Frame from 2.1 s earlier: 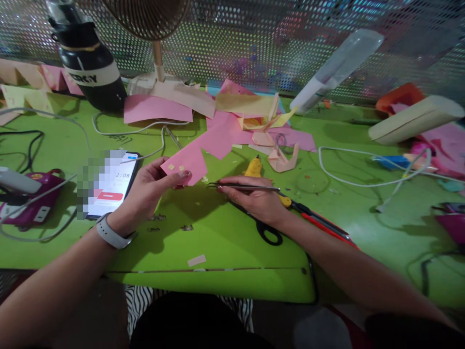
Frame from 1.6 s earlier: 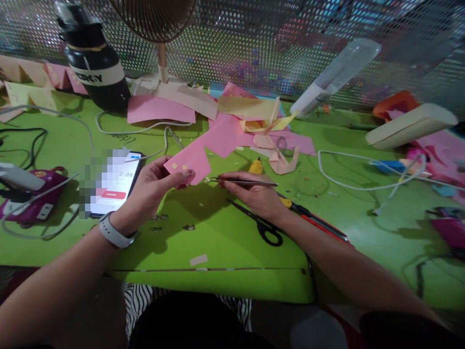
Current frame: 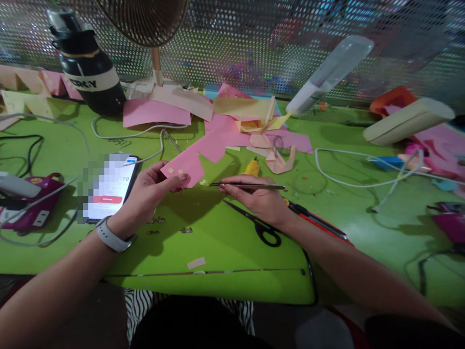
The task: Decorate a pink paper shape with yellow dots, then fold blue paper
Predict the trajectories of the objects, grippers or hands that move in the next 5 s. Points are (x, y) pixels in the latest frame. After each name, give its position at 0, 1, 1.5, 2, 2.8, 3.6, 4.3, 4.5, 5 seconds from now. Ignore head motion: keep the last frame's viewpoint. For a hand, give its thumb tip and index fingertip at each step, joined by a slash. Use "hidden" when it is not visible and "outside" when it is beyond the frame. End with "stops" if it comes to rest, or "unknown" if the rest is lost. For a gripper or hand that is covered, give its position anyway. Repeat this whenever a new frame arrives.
notched pink paper shape: (198, 152) (212, 172) (211, 171) (212, 168) (211, 162) (214, 167) (219, 174) (220, 176) (221, 178)
metal tweezers: (247, 185) (265, 197) (270, 191) (270, 189) (259, 181) stops
small yellow paper dot: (203, 182) (206, 189) (205, 186) (206, 185) (204, 183) (205, 187) (209, 192) (210, 194) (211, 197)
left hand: (189, 179)/(185, 174) (204, 195)/(203, 186) (203, 193)/(200, 185) (201, 192)/(199, 185) (202, 192)/(199, 184) (204, 195)/(200, 187) (206, 202)/(201, 192) (206, 203)/(201, 195) (206, 205)/(203, 197)
right hand: (224, 189)/(219, 185) (228, 198)/(219, 192) (234, 195)/(227, 186) (236, 193)/(233, 183) (237, 182)/(235, 177) (237, 183)/(234, 179) (239, 183)/(236, 182) stops

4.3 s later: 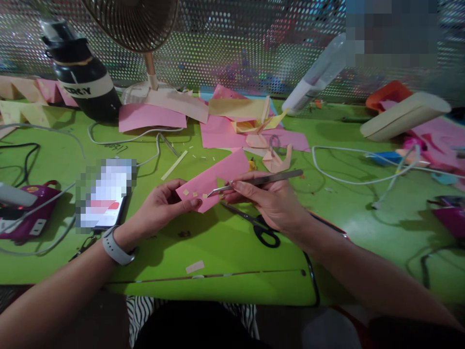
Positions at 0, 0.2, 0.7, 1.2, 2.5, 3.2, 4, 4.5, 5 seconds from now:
notched pink paper shape: (214, 177) (215, 178) (216, 181) (218, 182) (219, 179) (219, 179) (215, 183) (215, 186) (210, 188)
metal tweezers: (255, 181) (255, 180) (257, 181) (258, 183) (241, 187) (242, 191) (242, 195) (237, 200) (347, 174)
left hand: (202, 205)/(197, 196) (202, 207)/(198, 198) (203, 208)/(200, 200) (204, 209)/(201, 202) (208, 210)/(202, 200) (206, 204)/(201, 201) (203, 209)/(193, 216) (202, 203)/(195, 168) (196, 202)/(191, 168)
right hand: (234, 185)/(231, 184) (234, 186)/(232, 186) (233, 188)/(231, 187) (230, 190)/(230, 190) (210, 202)/(222, 205) (214, 199)/(223, 211) (212, 204)/(222, 218) (209, 208)/(213, 219) (294, 161)/(268, 175)

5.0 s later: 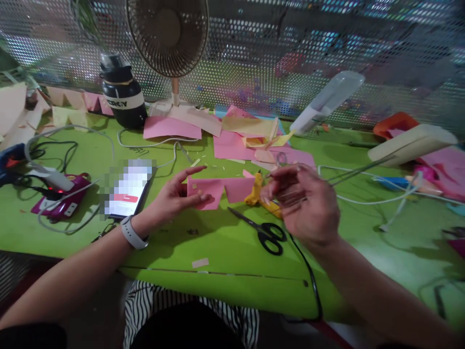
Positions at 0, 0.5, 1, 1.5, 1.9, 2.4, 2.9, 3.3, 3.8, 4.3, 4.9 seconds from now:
notched pink paper shape: (222, 188) (224, 193) (226, 181) (237, 184) (238, 170) (232, 162) (240, 175) (240, 177) (237, 181) (218, 173) (215, 175)
metal tweezers: (338, 179) (274, 204) (247, 209) (263, 205) (274, 199) (265, 201) (274, 200) (273, 199) (291, 191) (223, 240) (219, 240)
small yellow paper dot: hidden hidden (213, 192) (224, 198) (225, 191) (228, 185) (226, 191) (225, 196) (224, 202) (201, 191) (200, 188)
left hand: (209, 198)/(206, 170) (209, 194)/(207, 165) (203, 190)/(201, 174) (211, 198)/(205, 187) (209, 196)/(206, 197) (211, 196)/(208, 197) (216, 205)/(216, 210) (216, 208)/(216, 211) (210, 197)/(204, 205) (175, 157)/(183, 189) (179, 156)/(187, 182)
right hand: (295, 167)/(273, 178) (238, 207)/(236, 197) (227, 208)/(223, 208) (236, 201)/(238, 207) (245, 198)/(244, 203) (244, 209)/(237, 197) (246, 200)/(248, 195) (245, 199)/(246, 194) (263, 191)/(266, 187) (229, 227)/(213, 226) (240, 185)/(241, 192)

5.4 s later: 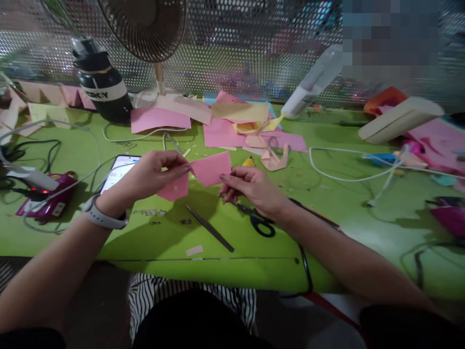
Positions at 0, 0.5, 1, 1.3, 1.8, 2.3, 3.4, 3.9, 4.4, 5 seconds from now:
notched pink paper shape: (193, 172) (190, 164) (186, 175) (185, 175) (188, 176) (193, 181) (194, 186) (193, 184) (186, 173) (179, 160)
yellow hot glue gun: (248, 164) (248, 164) (248, 182) (261, 171) (253, 188) (242, 194) (240, 200) (243, 201) (261, 182) (253, 180)
small yellow paper dot: (177, 189) (176, 178) (170, 184) (168, 187) (171, 188) (174, 192) (176, 196) (175, 194) (170, 185) (164, 178)
left hand: (191, 170)/(191, 172) (188, 163)/(190, 164) (187, 169)/(189, 175) (186, 169)/(189, 174) (189, 172)/(193, 176) (193, 176)/(197, 179) (194, 181)/(198, 185) (193, 179)/(197, 182) (187, 168)/(190, 171) (179, 156)/(183, 157)
right hand: (220, 177)/(223, 185) (289, 180)/(273, 168) (258, 193)/(258, 186) (261, 184)/(261, 172) (240, 207)/(254, 200) (233, 212)/(249, 209) (234, 214)/(244, 210) (235, 214)/(247, 211) (253, 195)/(260, 185) (212, 240)/(220, 225)

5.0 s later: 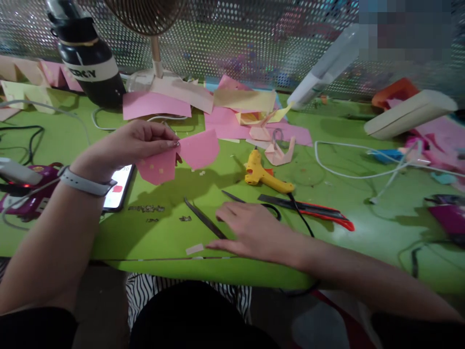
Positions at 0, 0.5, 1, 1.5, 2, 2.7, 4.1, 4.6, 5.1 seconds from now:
notched pink paper shape: (178, 152) (179, 152) (179, 152) (175, 147) (176, 149) (176, 149) (179, 151) (186, 174) (187, 187)
metal tweezers: (209, 223) (239, 212) (238, 199) (241, 160) (231, 164) (225, 178) (231, 175) (253, 162) (250, 166)
small yellow paper dot: (161, 172) (164, 170) (164, 170) (161, 165) (162, 167) (162, 167) (172, 173) (170, 188) (165, 198)
small yellow paper dot: hidden (191, 170) (191, 170) (191, 170) (191, 170) (191, 170) (194, 175) (202, 176) (202, 187)
left hand: (179, 147)/(182, 148) (178, 147)/(183, 148) (180, 148)/(183, 149) (174, 142)/(178, 143) (176, 143)/(179, 144) (176, 145)/(180, 145) (177, 149)/(180, 151) (189, 172)/(195, 170) (191, 186)/(194, 192)
right hand: (212, 238)/(221, 222) (240, 216)/(220, 204) (216, 209)/(216, 214) (218, 157)/(216, 164) (215, 163)/(215, 163) (209, 182)/(203, 171) (212, 178)/(214, 169) (239, 161)/(241, 157) (235, 168)/(240, 163)

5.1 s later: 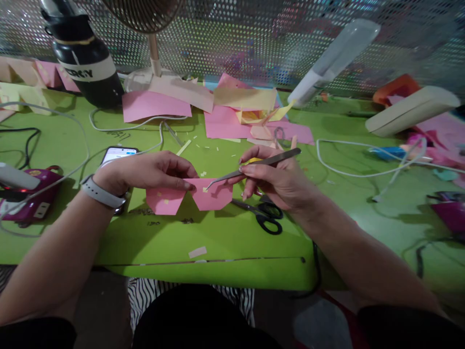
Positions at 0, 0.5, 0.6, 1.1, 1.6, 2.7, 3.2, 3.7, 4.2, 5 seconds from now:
notched pink paper shape: (189, 190) (190, 196) (190, 195) (190, 194) (189, 195) (194, 185) (196, 191) (197, 190) (197, 183) (182, 155)
metal tweezers: (254, 168) (251, 169) (252, 169) (251, 169) (254, 168) (257, 161) (255, 166) (252, 164) (251, 160) (219, 217)
small yellow paper dot: (205, 190) (205, 194) (205, 194) (204, 191) (204, 191) (206, 179) hidden hidden hidden (185, 147)
left hand: (193, 189)/(196, 194) (195, 195)/(201, 200) (196, 195)/(200, 200) (196, 196)/(199, 199) (193, 195)/(198, 198) (199, 182)/(199, 185) (211, 186)/(202, 193) (214, 183)/(209, 189) (207, 173)/(206, 170) (187, 163)/(189, 158)
right hand: (239, 170)/(243, 164) (236, 173)/(240, 167) (236, 173)/(240, 167) (236, 171)/(240, 166) (235, 171)/(239, 168) (229, 181)/(230, 158) (229, 181)/(227, 166) (228, 180)/(227, 164) (224, 174)/(227, 157) (252, 193)/(231, 179)

